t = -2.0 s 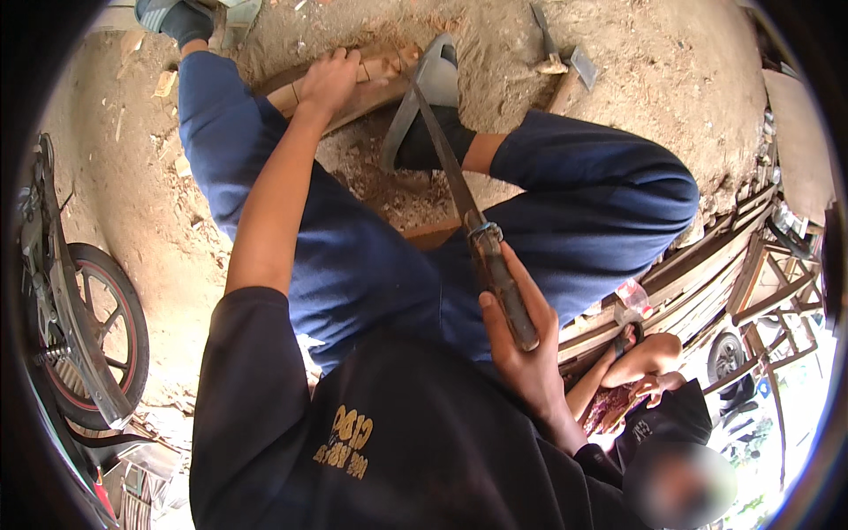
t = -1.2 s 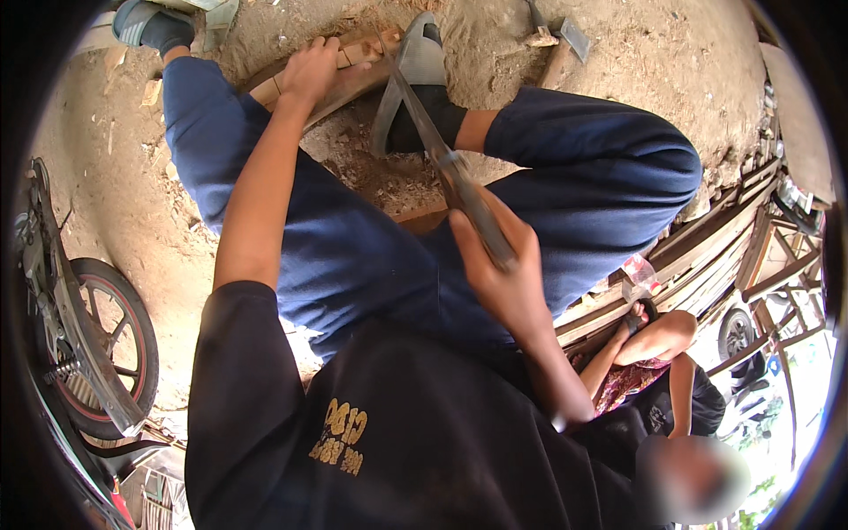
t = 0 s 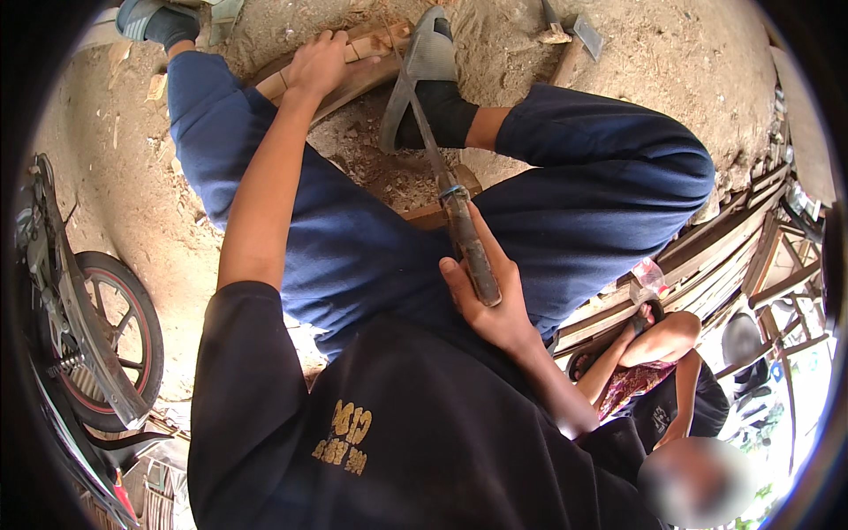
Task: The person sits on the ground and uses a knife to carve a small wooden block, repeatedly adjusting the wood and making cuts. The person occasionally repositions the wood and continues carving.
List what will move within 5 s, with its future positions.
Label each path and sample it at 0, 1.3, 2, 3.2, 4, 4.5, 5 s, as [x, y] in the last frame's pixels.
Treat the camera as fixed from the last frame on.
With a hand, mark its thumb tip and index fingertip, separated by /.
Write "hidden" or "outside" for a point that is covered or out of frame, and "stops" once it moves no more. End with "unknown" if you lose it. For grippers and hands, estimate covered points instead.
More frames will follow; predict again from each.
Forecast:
hand saw with dark handle: [447, 183] [470, 196] [472, 191] [461, 164] [477, 187] [461, 128] [457, 154]
notched curved wooden piece: [347, 50] [345, 49] [343, 46] [347, 48] [340, 46] [335, 24] [303, 61]
left hand: [376, 62]/[341, 40] [375, 59]/[339, 35] [374, 61]/[335, 41] [374, 58]/[337, 37] [370, 55]/[329, 34] [363, 35]/[321, 26] [371, 46]/[330, 29]
right hand: [447, 269]/[469, 211] [494, 274]/[492, 216] [496, 281]/[496, 224] [480, 249]/[478, 193] [499, 262]/[495, 208] [481, 223]/[486, 166] [484, 241]/[482, 187]

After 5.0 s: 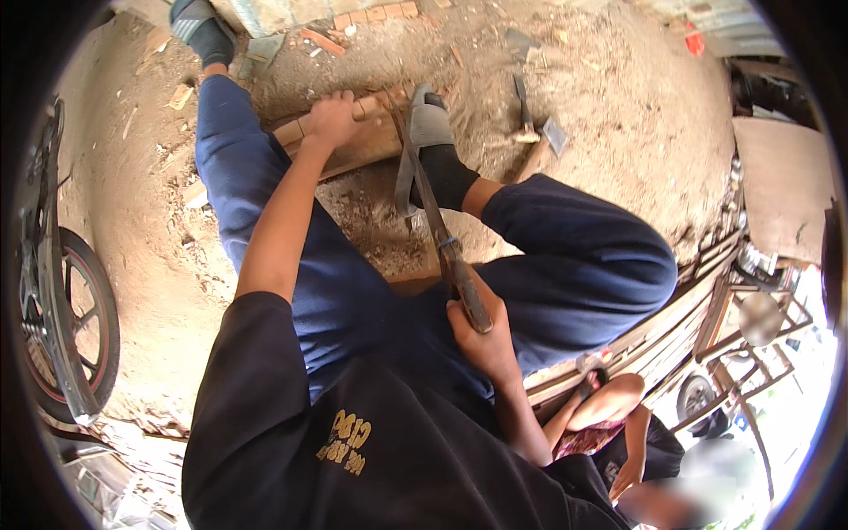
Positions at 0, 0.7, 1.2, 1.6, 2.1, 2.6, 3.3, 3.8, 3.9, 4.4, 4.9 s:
hand saw with dark handle: [440, 232] [441, 214] [456, 241] [449, 238] [459, 245] [469, 242] [482, 242] [423, 250] [425, 215] [463, 138] [456, 139]
notched curved wooden piece: [318, 122] [299, 128] [300, 133] [299, 136] [302, 136] [301, 130] [309, 133] [297, 134] [299, 131] [297, 134] [291, 143]
left hand: [378, 123]/[347, 98] [367, 153]/[365, 91] [367, 162]/[364, 102] [364, 161]/[363, 103] [374, 134]/[358, 104] [374, 115]/[352, 111] [363, 90]/[342, 110] [357, 95]/[338, 112] [364, 104]/[346, 110] [355, 151]/[346, 110] [354, 159]/[338, 125]
right hand: [454, 303]/[456, 261] [451, 283]/[470, 237] [472, 313]/[484, 266] [459, 313]/[476, 264] [473, 328]/[492, 282] [498, 327]/[510, 276] [516, 322]/[523, 272] [434, 344]/[459, 274] [444, 320]/[473, 252] [472, 189]/[477, 161] [470, 185]/[468, 164]

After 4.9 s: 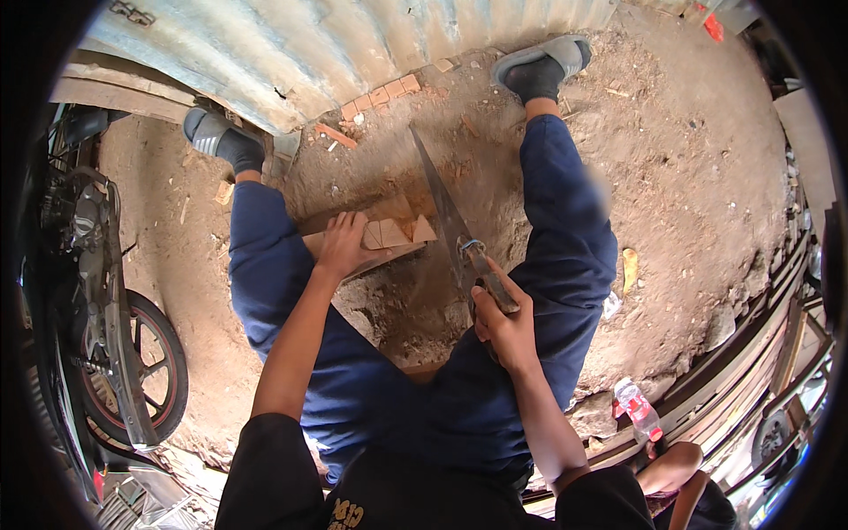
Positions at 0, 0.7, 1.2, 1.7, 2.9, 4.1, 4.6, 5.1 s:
hand saw with dark handle: [461, 238] [452, 245] [449, 249] [456, 246] [451, 258] [440, 259] [451, 231] [458, 241]
notched curved wooden piece: [322, 244] [323, 242] [332, 242] [330, 242] [330, 235] [338, 231] [328, 240] [328, 242]
left hand: [384, 253]/[365, 222] [389, 248]/[366, 227] [403, 236]/[382, 220] [404, 250]/[383, 214] [409, 236]/[381, 204] [373, 200]/[368, 206] [367, 214]/[366, 221] [369, 214]/[368, 220]
right hand: [476, 290]/[481, 261] [463, 298]/[473, 268] [463, 302]/[472, 270] [468, 299]/[479, 267] [465, 318]/[476, 286] [461, 315]/[470, 275] [473, 286]/[477, 248] [480, 293]/[485, 261]

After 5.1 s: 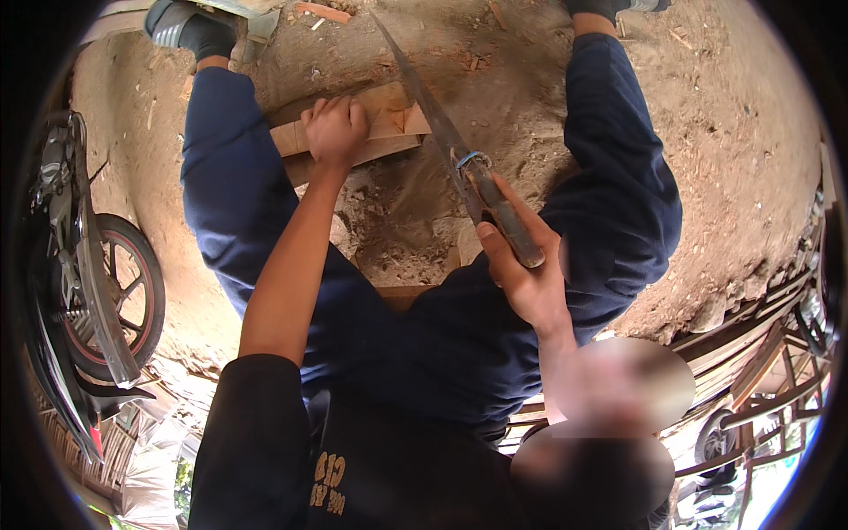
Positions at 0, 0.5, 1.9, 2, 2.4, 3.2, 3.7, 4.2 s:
hand saw with dark handle: [461, 156] [431, 188] [504, 248] [509, 245] [484, 205] [475, 191] [488, 183] [489, 181]
notched curved wooden piece: [299, 136] [303, 118] [314, 40] [285, 7] [157, 66] [114, 92] [174, 66] [102, 122]
left hand: [353, 104]/[352, 111] [361, 101]/[359, 104] [333, 54]/[299, 25] [265, 22]/[261, 4] unknown
right hand: [480, 231]/[492, 186] [439, 263]/[461, 221] [500, 335]/[525, 279] [502, 327]/[527, 275] [495, 289]/[511, 240] [490, 263]/[499, 218] [528, 235]/[504, 239] [520, 231]/[502, 220]

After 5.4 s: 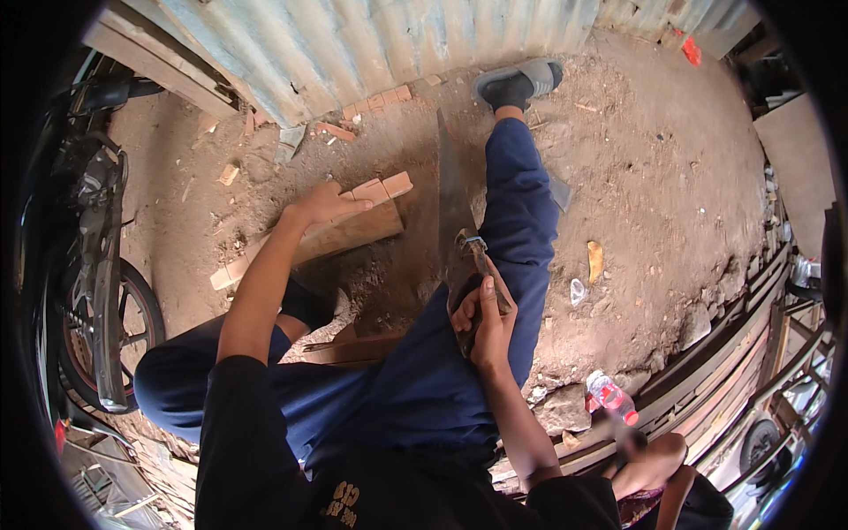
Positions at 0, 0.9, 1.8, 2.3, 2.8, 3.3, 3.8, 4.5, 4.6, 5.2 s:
hand saw with dark handle: [461, 238] [546, 226] [581, 209] [582, 220] [582, 218] [579, 216] [580, 211] [715, 240] [759, 238] [440, 277]
notched curved wooden piece: [318, 220] [326, 242] [316, 228] [325, 224] [325, 224] [325, 224] [318, 226] [317, 218] [325, 213] [335, 215]
left hand: [368, 207]/[334, 198] [389, 238]/[360, 222] [406, 203]/[401, 192] [471, 207]/[467, 207] [460, 203]/[456, 203] [451, 211]/[449, 208] [378, 221]/[362, 194] [363, 216]/[345, 198] [378, 212]/[357, 191] [377, 177]/[372, 187]
right hand: [488, 276]/[480, 255] [612, 317]/[577, 285] [624, 337]/[618, 338] [641, 359]/[633, 361] [666, 388]/[656, 392] [674, 396]/[660, 402] [623, 334]/[608, 345] [720, 329]/[697, 344] [752, 358]/[731, 364] [458, 342]/[474, 364]

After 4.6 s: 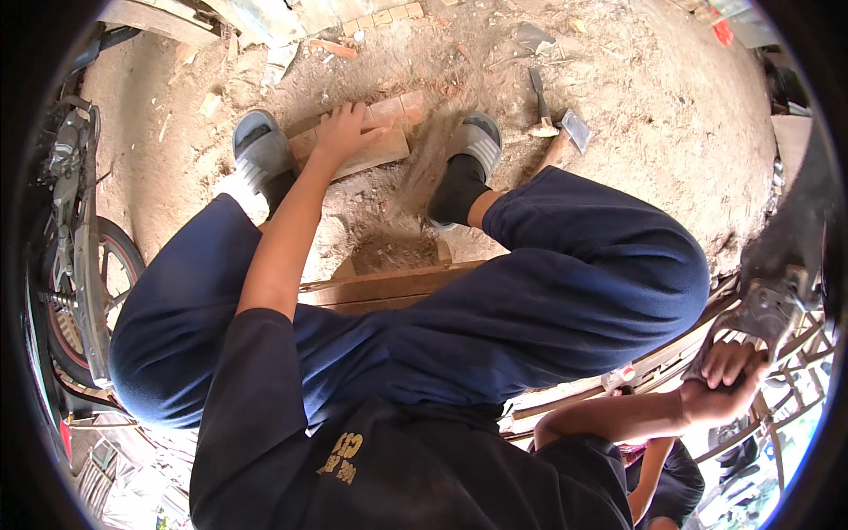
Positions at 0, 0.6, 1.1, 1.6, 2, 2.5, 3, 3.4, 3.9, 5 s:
hand saw with dark handle: [788, 252] [461, 212] [468, 237] [454, 219] [461, 228] [449, 210] [461, 236] [465, 244] [452, 211] [467, 242]
left hand: [382, 134]/[359, 111] [383, 97]/[375, 107] [379, 101]/[367, 117] [378, 102]/[367, 119] [377, 97]/[366, 114] [378, 100]/[367, 117] stops
right hand: [759, 360]/[742, 359] [481, 289]/[497, 314] [483, 307]/[502, 327] [468, 293]/[477, 309] [465, 297]/[478, 311] [462, 284]/[471, 298] [458, 302]/[467, 306] [468, 304]/[476, 316] [456, 278]/[467, 290] [474, 299]/[484, 314]

